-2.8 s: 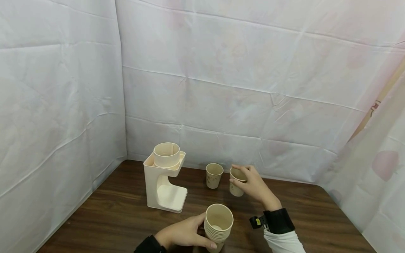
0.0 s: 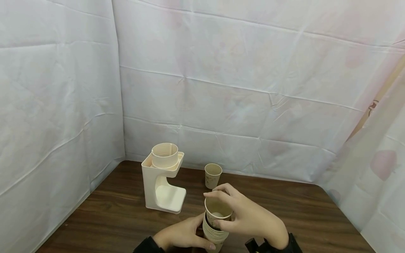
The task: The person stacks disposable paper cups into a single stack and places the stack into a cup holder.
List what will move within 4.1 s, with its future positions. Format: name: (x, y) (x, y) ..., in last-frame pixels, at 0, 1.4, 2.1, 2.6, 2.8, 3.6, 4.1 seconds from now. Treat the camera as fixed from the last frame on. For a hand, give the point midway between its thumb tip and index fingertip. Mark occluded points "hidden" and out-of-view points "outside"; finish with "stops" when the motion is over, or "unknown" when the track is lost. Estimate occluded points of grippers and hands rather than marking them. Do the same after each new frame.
right hand: (209, 211) (208, 223) (211, 217) (214, 204) (216, 199) (221, 188) (220, 183)

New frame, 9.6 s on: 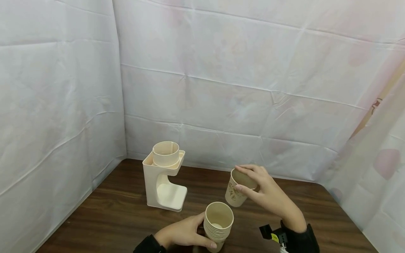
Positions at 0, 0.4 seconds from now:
right hand: (236, 180) (232, 188)

